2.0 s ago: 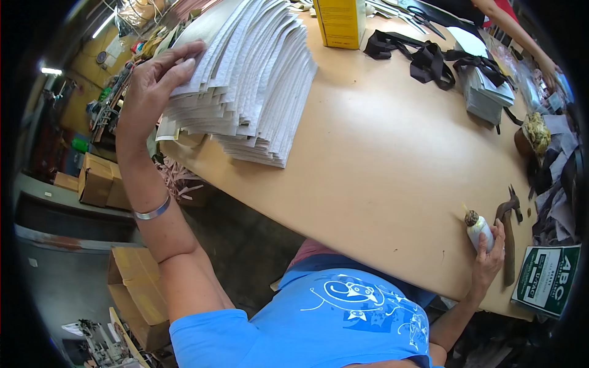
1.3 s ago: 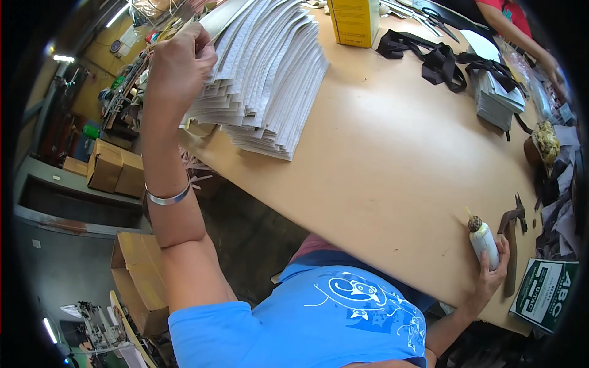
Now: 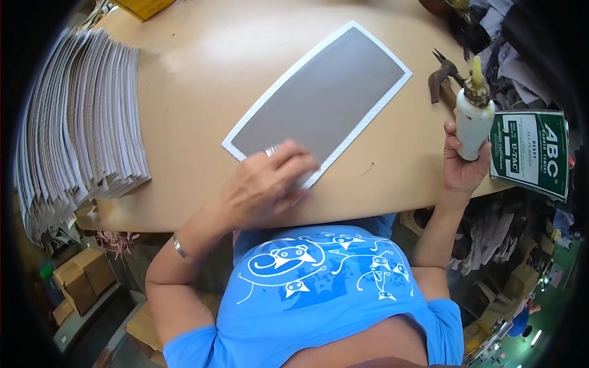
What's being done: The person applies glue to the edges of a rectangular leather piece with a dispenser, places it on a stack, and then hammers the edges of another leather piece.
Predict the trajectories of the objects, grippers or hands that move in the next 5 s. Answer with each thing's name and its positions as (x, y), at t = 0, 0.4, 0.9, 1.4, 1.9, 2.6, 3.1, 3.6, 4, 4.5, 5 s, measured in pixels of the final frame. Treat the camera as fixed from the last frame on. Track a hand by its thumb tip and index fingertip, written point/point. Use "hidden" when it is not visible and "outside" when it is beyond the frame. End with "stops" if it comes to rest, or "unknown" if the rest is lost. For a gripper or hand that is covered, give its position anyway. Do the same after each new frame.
white glue bottle with yellow nozzle: (474, 120) (438, 81) (418, 46) (412, 43) (413, 44) (413, 48) (409, 51) (406, 57) (402, 61) (379, 82) (347, 108)
left hand: (300, 180)/(305, 169) (180, 101)/(178, 86) (224, 140)/(221, 120) (230, 146)/(241, 124) (229, 147)/(236, 129) (228, 150)/(235, 130) (229, 148)/(234, 130) (225, 146)/(234, 126) (224, 146)/(234, 127) (229, 144)/(233, 130) (224, 146)/(223, 134)
right hand: (489, 145)/(472, 111) (467, 87)/(452, 74) (419, 53)/(434, 39) (412, 50)/(427, 36) (413, 50)/(428, 37) (417, 54)/(428, 36) (411, 58)/(426, 43) (407, 65)/(423, 48) (405, 69)/(421, 51) (383, 99)/(400, 66) (355, 131)/(365, 92)

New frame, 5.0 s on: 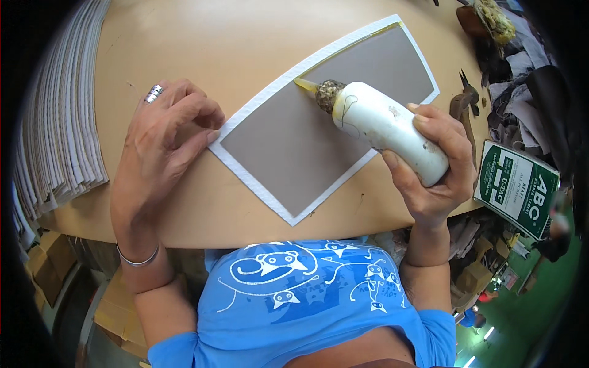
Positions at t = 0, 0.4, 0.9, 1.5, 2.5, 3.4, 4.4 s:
white glue bottle with yellow nozzle: (387, 124) (351, 151) (308, 185) (378, 127) (453, 63) (450, 66) (421, 88)
left hand: (209, 134)/(209, 119) (205, 137)/(199, 122) (205, 135)/(202, 121) (203, 136)/(200, 121) (204, 145)/(211, 130) stops
right hand: (384, 150)/(419, 118) (353, 177)/(383, 146) (324, 208)/(331, 186) (402, 149)/(412, 107) (454, 68)/(470, 59) (451, 77)/(469, 61) (425, 104)/(450, 77)

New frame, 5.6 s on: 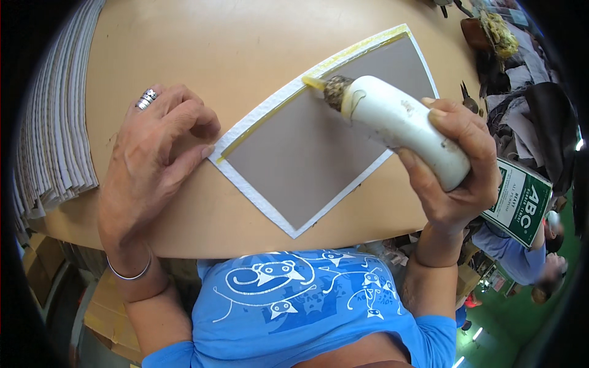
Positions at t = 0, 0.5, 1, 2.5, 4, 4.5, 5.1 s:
white glue bottle with yellow nozzle: (402, 122) (386, 137) (392, 134) (327, 183) (446, 89) (478, 116) (483, 111)
gray leather piece with white border: (324, 129) (324, 129) (324, 129) (324, 129) (324, 129) (324, 129) (326, 103)
left hand: (198, 149)/(202, 129) (198, 149)/(193, 129) (196, 150)/(193, 128) (200, 147)/(196, 126) (193, 150)/(189, 131) (197, 146)/(201, 127) (353, 150)/(355, 154)
right hand: (405, 147)/(438, 112) (387, 165)/(423, 126) (392, 166)/(428, 125) (334, 211)/(358, 183) (444, 99)/(465, 86) (491, 133)/(487, 109) (501, 137)/(490, 111)

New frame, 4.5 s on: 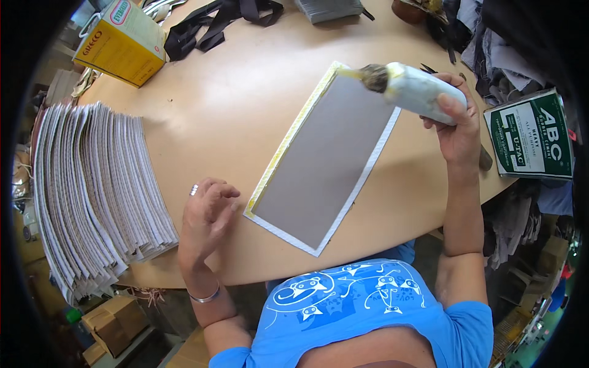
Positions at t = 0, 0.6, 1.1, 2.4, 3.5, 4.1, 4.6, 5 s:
white glue bottle with yellow nozzle: (421, 92) (433, 80) (437, 75) (392, 73) (391, 77) (385, 83) (378, 95) (351, 127)
gray leather piece with white border: (320, 160) (313, 154) (283, 103) (316, 170) stops
left hand: (238, 209)/(236, 198) (344, 178)/(350, 181) (289, 65)/(287, 52) (206, 164)/(206, 164) (237, 185)/(229, 181) stops
right hand: (439, 97)/(430, 77) (462, 89)/(443, 74) (468, 89)/(450, 76) (393, 78)/(404, 59) (392, 82)/(404, 64) (387, 92)/(399, 71) (381, 105)/(393, 80) (359, 138)/(363, 109)

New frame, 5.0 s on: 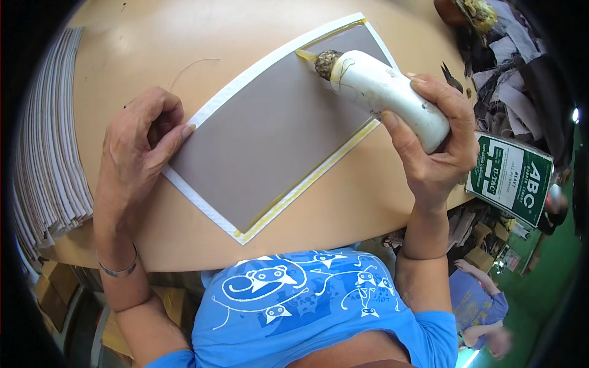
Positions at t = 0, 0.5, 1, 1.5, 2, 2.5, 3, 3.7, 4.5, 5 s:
white glue bottle with yellow nozzle: (387, 95) (350, 120) (295, 160) (247, 204) (248, 204) (362, 125) (357, 135) (426, 79) (429, 55) (424, 57)
left hand: (183, 128)/(171, 120) (164, 131)/(150, 127) (173, 133)/(156, 128) (175, 132)/(156, 127) (178, 133)/(162, 126) (177, 133)/(161, 127) (177, 141)/(162, 135) (176, 147)/(161, 139) stops
right hand: (387, 111)/(418, 84) (353, 144)/(383, 103) (310, 188)/(318, 153) (270, 227)/(250, 213) (273, 228)/(253, 210) (365, 151)/(397, 114) (366, 153)/(396, 114) (431, 88)/(450, 73) (432, 61)/(450, 47) (425, 64)/(444, 49)

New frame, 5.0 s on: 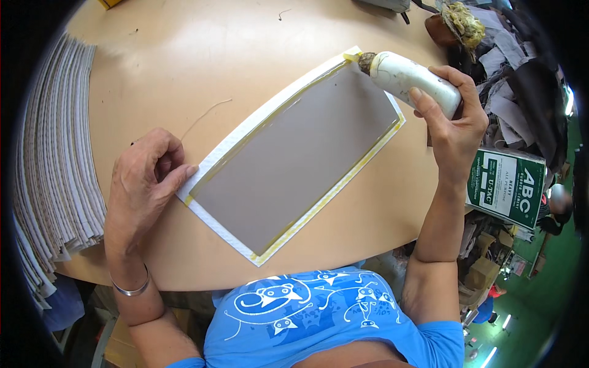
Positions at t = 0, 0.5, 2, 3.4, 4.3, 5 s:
white glue bottle with yellow nozzle: (412, 82) (411, 86) (393, 102) (324, 152) (295, 180) (299, 172)
left hand: (186, 169)/(173, 162) (186, 170)/(173, 163) (186, 170)/(172, 161) (183, 165)/(170, 158) (174, 179)/(160, 171) (175, 183)/(160, 171)
right hand: (414, 89)/(431, 73) (411, 94)/(428, 76) (393, 117)/(415, 92) (338, 170)/(354, 130) (309, 202)/(314, 164) (311, 196)/(313, 161)

